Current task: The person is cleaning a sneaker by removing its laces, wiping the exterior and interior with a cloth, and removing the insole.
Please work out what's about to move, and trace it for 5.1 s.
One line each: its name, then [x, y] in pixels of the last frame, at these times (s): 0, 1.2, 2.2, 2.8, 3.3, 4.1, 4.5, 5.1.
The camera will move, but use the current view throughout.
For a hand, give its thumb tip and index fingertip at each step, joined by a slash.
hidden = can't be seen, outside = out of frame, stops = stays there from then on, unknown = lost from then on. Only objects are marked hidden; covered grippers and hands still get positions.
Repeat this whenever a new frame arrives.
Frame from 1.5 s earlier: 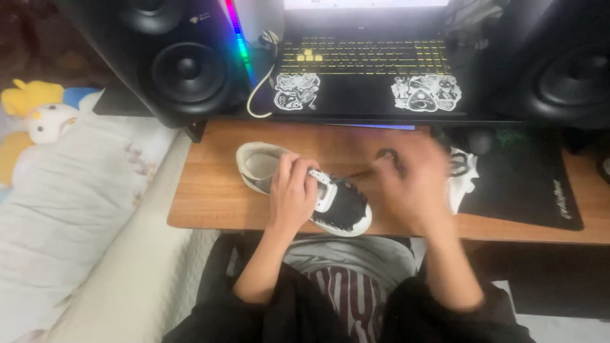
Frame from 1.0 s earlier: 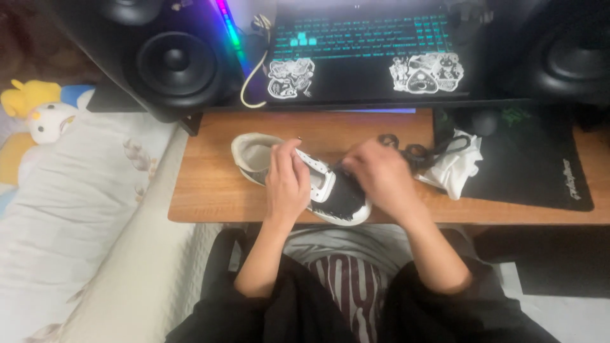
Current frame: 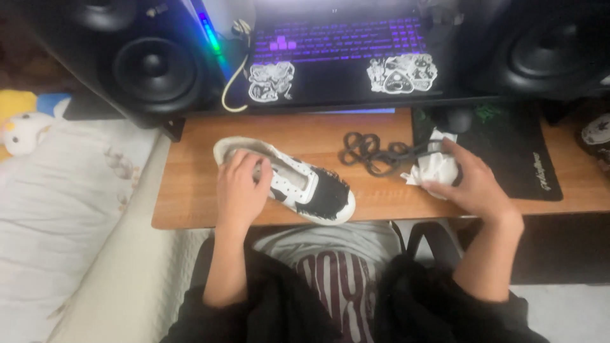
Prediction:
black and white sneaker: [286, 181] [281, 183] [281, 185] [274, 187] [273, 183] [281, 185] stops
white cloth: [435, 169] [490, 152] [310, 169] [273, 191] [276, 204] [306, 176] [304, 180] [329, 174]
left hand: [265, 164]/[266, 165] [269, 195]/[258, 177] [275, 207]/[259, 188] stops
right hand: [426, 186]/[441, 141] [516, 146]/[552, 117] [341, 172]/[329, 152] [314, 186]/[290, 172] [307, 188]/[292, 170] [311, 181]/[311, 175] [309, 182]/[308, 176] [335, 159]/[332, 148]

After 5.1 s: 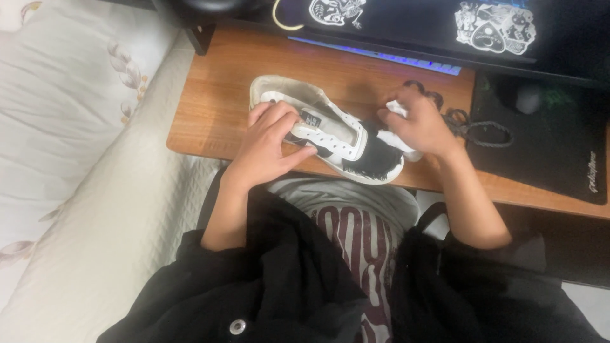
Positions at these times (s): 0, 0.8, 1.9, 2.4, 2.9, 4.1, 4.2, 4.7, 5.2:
black and white sneaker: [325, 131] [321, 130] [326, 123] [325, 121] [331, 121] [331, 125] [331, 126] [329, 120] [327, 122]
white cloth: [396, 131] [350, 136] [311, 148] [299, 145] [320, 150] [322, 124] [305, 137] [311, 141] [325, 149]
left hand: [313, 152]/[299, 129] [314, 151]/[299, 129] [298, 161]/[297, 132] [308, 152]/[295, 134] [301, 155]/[303, 132] [319, 151]/[307, 110] [317, 155]/[308, 134] [306, 153]/[302, 129] [310, 152]/[301, 125]
right hand: [385, 116]/[383, 102] [350, 134]/[349, 112] [310, 151]/[300, 121] [311, 136]/[305, 122] [317, 145]/[306, 129] [337, 137]/[358, 112] [315, 146]/[319, 123] [327, 141]/[319, 125] [344, 150]/[325, 127]

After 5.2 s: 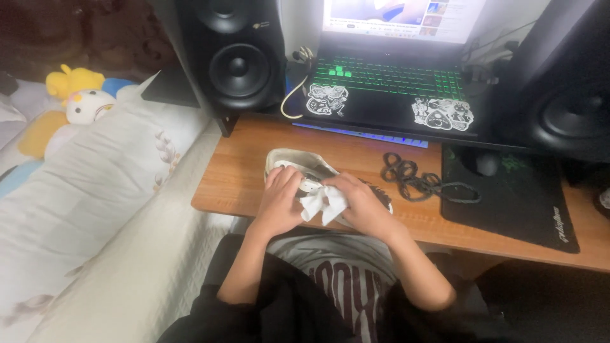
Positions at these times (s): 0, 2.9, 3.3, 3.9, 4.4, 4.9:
white cloth: [322, 203] [318, 196] [318, 195] [311, 182] [311, 192] [315, 190]
right hand: [338, 204]/[322, 185] [324, 202]/[322, 183] [323, 198]/[323, 183] [316, 192]/[313, 167] [324, 201]/[320, 176] [320, 196]/[319, 172]

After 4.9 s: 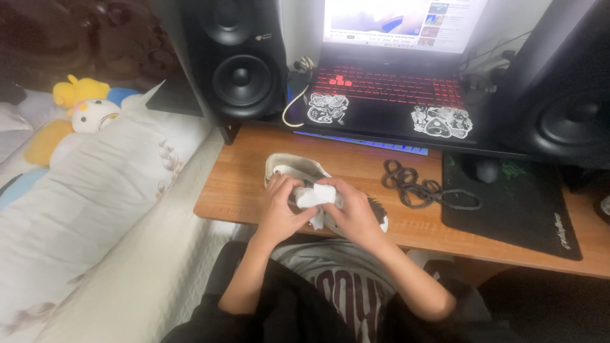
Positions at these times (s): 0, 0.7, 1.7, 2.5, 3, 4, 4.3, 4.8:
white cloth: [316, 199] [311, 202] [305, 208] [324, 217] [318, 217] [319, 181] [305, 175] [313, 178]
left hand: [314, 208]/[302, 191] [302, 199]/[301, 188] [290, 192]/[295, 179] [289, 187]/[301, 182] [295, 184]/[305, 188] [313, 191]/[307, 163] [314, 190]/[306, 184] [312, 194]/[302, 165]
right hand: [321, 205]/[320, 181] [324, 207]/[316, 185] [318, 214]/[303, 199] [339, 222]/[325, 193] [338, 218]/[321, 194] [336, 193]/[327, 171] [326, 178]/[309, 156] [334, 189]/[321, 170]

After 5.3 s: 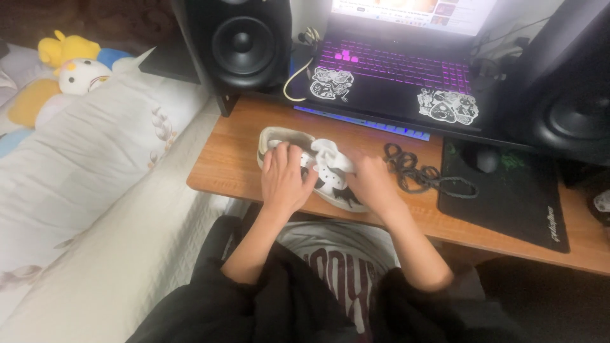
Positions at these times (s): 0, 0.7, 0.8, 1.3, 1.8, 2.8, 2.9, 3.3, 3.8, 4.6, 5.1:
black and white sneaker: [315, 171] [317, 179] [316, 182] [321, 178] [322, 178] [330, 179] [329, 178] [333, 177] [330, 181] [331, 190] [333, 189]
white cloth: [330, 156] [343, 160] [335, 163] [310, 148] [324, 155] [313, 144] [327, 155] [323, 161] [334, 172] [308, 176] [326, 146]
left hand: [314, 168]/[298, 157] [319, 157]/[320, 145] [325, 160]/[326, 144] [328, 142]/[315, 147] [333, 149]/[319, 133] [327, 157]/[315, 130] [311, 160]/[305, 135] [320, 170]/[335, 139] [292, 171]/[322, 159] [326, 138]/[324, 140] [327, 127]/[333, 118]
right hand: [348, 173]/[340, 155] [344, 170]/[350, 151] [323, 184]/[334, 150] [313, 175]/[309, 144] [327, 183]/[318, 161] [318, 159]/[314, 135] [339, 158]/[334, 141] [331, 170]/[330, 150] [344, 175]/[339, 167] [332, 176]/[320, 162] [336, 128]/[333, 132]

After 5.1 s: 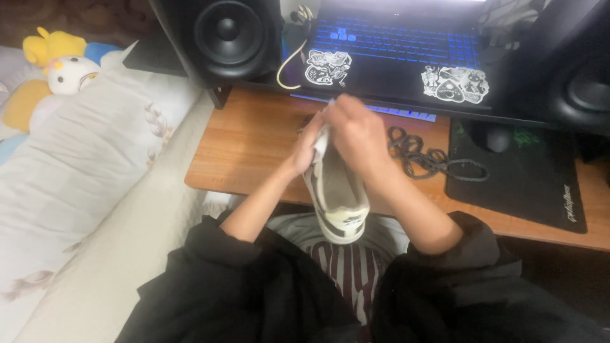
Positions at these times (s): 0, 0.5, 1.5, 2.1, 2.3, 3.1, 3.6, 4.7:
black and white sneaker: [334, 181] [326, 176] [315, 151] [314, 151] [314, 150] [315, 153] [294, 139] [294, 139]
white cloth: [322, 138] [347, 104] [362, 139] [364, 137] [366, 137] [366, 139] [445, 149] [341, 102]
beige insole: hidden hidden [345, 161] [345, 159] [341, 153] [277, 98] [370, 187] [347, 211]
left hand: [323, 116]/[330, 105] [312, 118]/[302, 110] [343, 175]/[346, 147] [342, 176]/[343, 153] [340, 163]/[349, 148] [231, 94]/[186, 86] [245, 194]/[308, 149] [323, 168]/[331, 137]
right hand: [332, 118]/[330, 123] [359, 111]/[357, 101] [350, 154]/[362, 142] [354, 148]/[363, 140] [353, 149]/[363, 138] [357, 147]/[387, 109] [409, 157]/[411, 135] [343, 137]/[343, 124]

